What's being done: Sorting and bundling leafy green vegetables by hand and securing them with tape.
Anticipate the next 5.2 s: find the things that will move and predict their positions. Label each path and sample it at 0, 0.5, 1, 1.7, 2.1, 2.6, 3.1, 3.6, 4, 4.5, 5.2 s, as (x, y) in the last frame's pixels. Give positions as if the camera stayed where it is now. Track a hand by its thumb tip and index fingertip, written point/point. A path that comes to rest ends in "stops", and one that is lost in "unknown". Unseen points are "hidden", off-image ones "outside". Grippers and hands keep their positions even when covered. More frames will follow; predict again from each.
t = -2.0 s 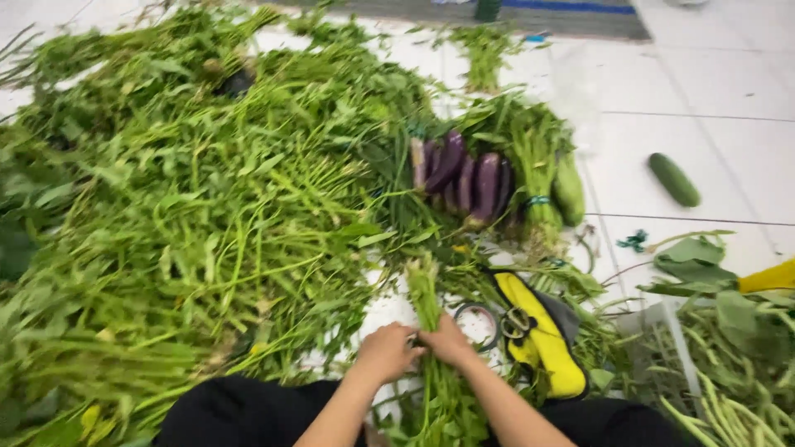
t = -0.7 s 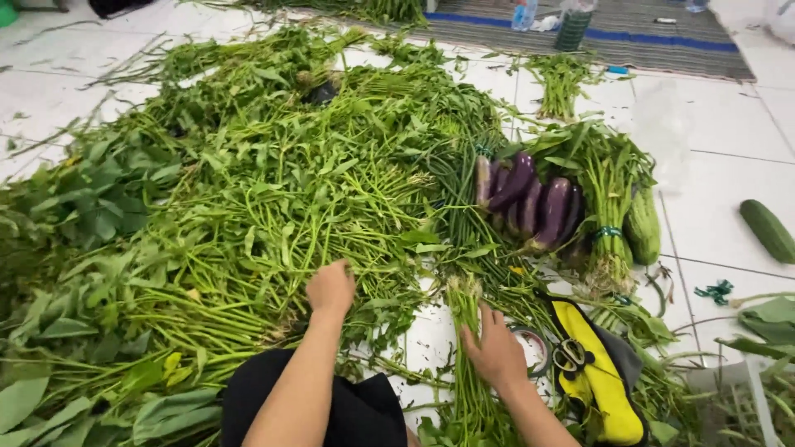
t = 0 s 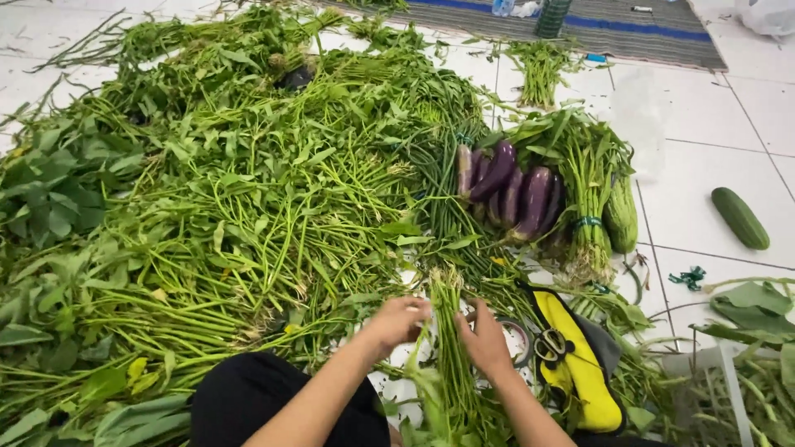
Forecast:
bunch of water spinach: (455, 366) (449, 359) (446, 359) (447, 362) (446, 363) (450, 364) (454, 348) (454, 341) (464, 335) (451, 341) (450, 355)
water spinach stem: hidden hidden hidden hidden hidden hidden hidden (262, 221) (267, 223) (369, 226) (437, 312)
left hand: (430, 309)/(434, 306) (428, 320)/(429, 319) (437, 313)/(432, 317) (441, 317)/(442, 308) (427, 332)/(430, 318) (426, 340)/(434, 329) (266, 279)/(248, 263) (262, 259)/(262, 261) (246, 261)/(252, 262) (338, 250)/(342, 240) (411, 301)/(409, 283)
right hand: (457, 315)/(466, 300) (456, 328)/(462, 319) (455, 329)/(459, 320) (455, 328)/(458, 320) (454, 329)/(458, 320) (459, 339)/(465, 318) (469, 344)/(475, 319) (468, 347)/(473, 329) (480, 345)/(482, 327) (463, 337)/(467, 313) (447, 330)/(453, 348)

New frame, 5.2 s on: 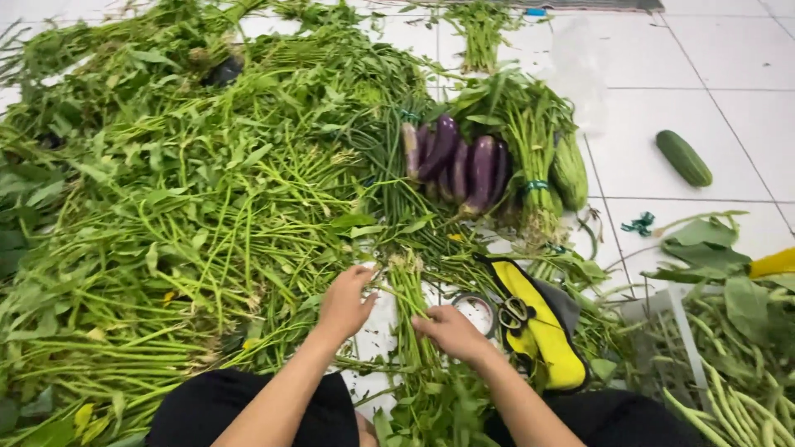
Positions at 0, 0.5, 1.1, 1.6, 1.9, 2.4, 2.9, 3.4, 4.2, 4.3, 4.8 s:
bunch of water spinach: (420, 345) (432, 337) (421, 333) (420, 334) (421, 334) (427, 338) (425, 343) (423, 329) (430, 321) stops
left hand: (377, 296)/(374, 278) (414, 349)/(417, 325) (408, 320)/(397, 292) (410, 327)/(401, 299) (412, 329)/(399, 295) (413, 329)/(413, 309) (405, 341)/(401, 307) (249, 277)/(234, 263) (168, 223)/(182, 217) (125, 231)/(138, 219) (229, 267)/(206, 272)
right hand: (413, 321)/(422, 339) (428, 323)/(440, 317) (421, 315)/(433, 313) (422, 313)/(428, 308) (431, 304)/(432, 304) (434, 312)/(439, 299) (435, 316)/(438, 292) (442, 314)/(442, 298) (446, 316)/(449, 305) stops

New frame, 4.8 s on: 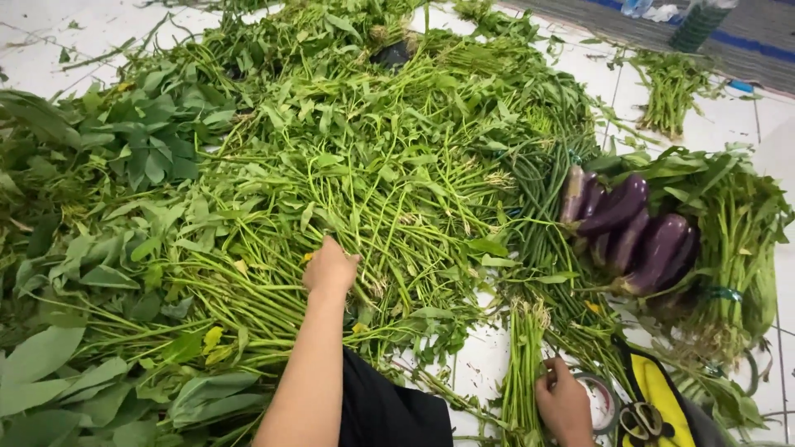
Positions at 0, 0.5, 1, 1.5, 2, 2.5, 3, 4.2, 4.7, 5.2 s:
bunch of water spinach: (522, 379) (518, 386) (518, 396) (542, 438) (521, 410) (535, 406) stops
water spinach stem: hidden (333, 226) (444, 268) (521, 322) (507, 393) hidden hidden hidden hidden hidden
left hand: (356, 257)/(333, 253) (357, 261)/(351, 259) (488, 326)/(511, 312) (497, 289)/(519, 307) (523, 355)/(512, 363) (526, 362)/(525, 342) (525, 365)/(522, 357) (440, 255)/(455, 254) (526, 367)/(515, 376) (523, 368)/(514, 385)
right hand: (543, 384)/(546, 370) (540, 384)/(544, 365) (542, 383)/(543, 366) (550, 385)/(562, 360) (537, 375)/(545, 369) (530, 379)/(551, 360) (521, 399)/(551, 355) (529, 390)/(546, 358) (538, 385)/(552, 357) (554, 365)/(552, 361)

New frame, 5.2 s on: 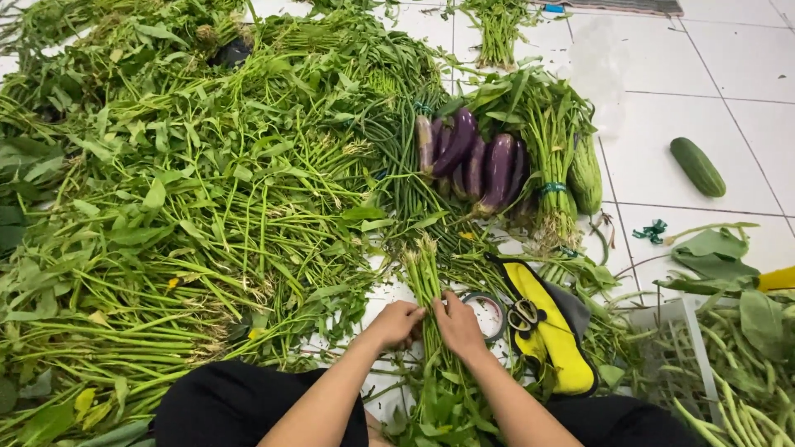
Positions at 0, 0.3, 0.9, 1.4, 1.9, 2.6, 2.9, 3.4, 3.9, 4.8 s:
bunch of water spinach: (435, 335) (432, 332) (429, 333) (430, 331) (429, 334) (425, 333) (428, 324) (432, 314) (440, 306) (427, 323)
water spinach stem: hidden hidden hidden hidden hidden hidden hidden hidden (105, 316) (220, 265)
left hand: (421, 310)/(419, 328) (420, 308)/(409, 284) (422, 311)/(407, 294) (421, 311)/(408, 288) (410, 312)/(399, 298) (310, 248)/(311, 248) (178, 273)/(174, 267) (151, 283)/(110, 281) (118, 325)/(119, 308) (258, 260)/(263, 256)
right hand: (438, 297)/(443, 295) (429, 305)/(440, 301) (437, 308)/(437, 304) (419, 311)/(432, 306) (419, 313)/(433, 308) (427, 314)/(435, 304) (431, 315)/(440, 305) (433, 311)/(445, 302) (445, 311)/(452, 303) (429, 318)/(436, 305)

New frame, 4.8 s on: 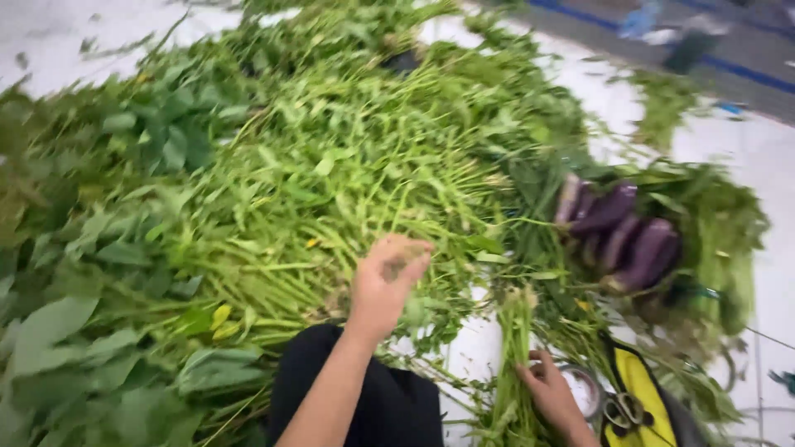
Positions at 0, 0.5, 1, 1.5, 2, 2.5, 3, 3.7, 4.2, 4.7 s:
bunch of water spinach: (513, 372) (504, 387) (500, 384) (501, 382) (501, 381) (508, 387) (511, 372) (524, 351) (517, 358) (513, 374)
water spinach stem: (391, 255) (528, 341) hidden hidden hidden hidden hidden hidden hidden hidden
water spinach stem: hidden hidden hidden hidden hidden hidden hidden (251, 257) (251, 239) (477, 250)
left hand: (425, 262)/(430, 259) (530, 342)/(531, 341) (485, 364)/(479, 358) (499, 321)/(498, 324) (496, 358)/(487, 353) (504, 370)/(492, 335) (386, 266)/(373, 242) (273, 275)/(273, 265) (265, 252)/(262, 227) (482, 318)/(503, 297)
right hand: (520, 369)/(527, 358) (522, 386)/(525, 364) (525, 385)/(525, 369) (518, 379)/(520, 366) (513, 379)/(516, 376) (515, 379)/(525, 394) (525, 369)/(526, 390) (533, 370)/(540, 390) (527, 374)/(533, 395) (524, 378)/(530, 396)

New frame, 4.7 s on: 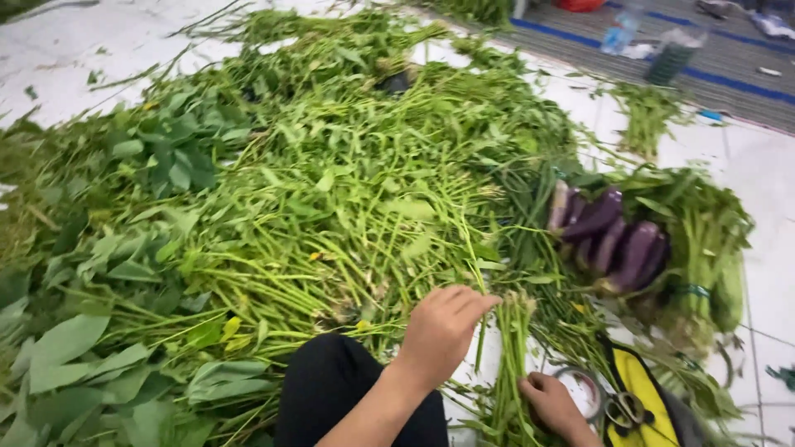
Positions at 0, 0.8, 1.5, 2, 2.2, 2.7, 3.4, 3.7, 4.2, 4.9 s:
bunch of water spinach: (512, 379) (506, 390) (526, 384) (606, 355) (605, 353) (569, 403) (510, 396) (519, 396) (525, 382) (522, 376)
water spinach stem: (470, 255) (516, 385) hidden hidden hidden hidden hidden hidden hidden hidden
left hand: (477, 319)/(496, 299) (502, 362)/(489, 359) (508, 355)/(509, 338) (491, 318)/(494, 322) (494, 346)/(498, 358) (497, 318)/(512, 352) (507, 351)/(505, 359) (500, 370)/(482, 365) (299, 282)/(283, 295) (301, 289)/(291, 260)
right hand: (523, 382)/(529, 400) (512, 375)/(522, 385) (510, 365)/(529, 352) (641, 315)/(627, 324) (664, 328)/(667, 335) (554, 363)/(544, 357) (505, 388)/(514, 382) (506, 388)/(518, 384) (513, 386)/(525, 387) (512, 380)/(526, 382)

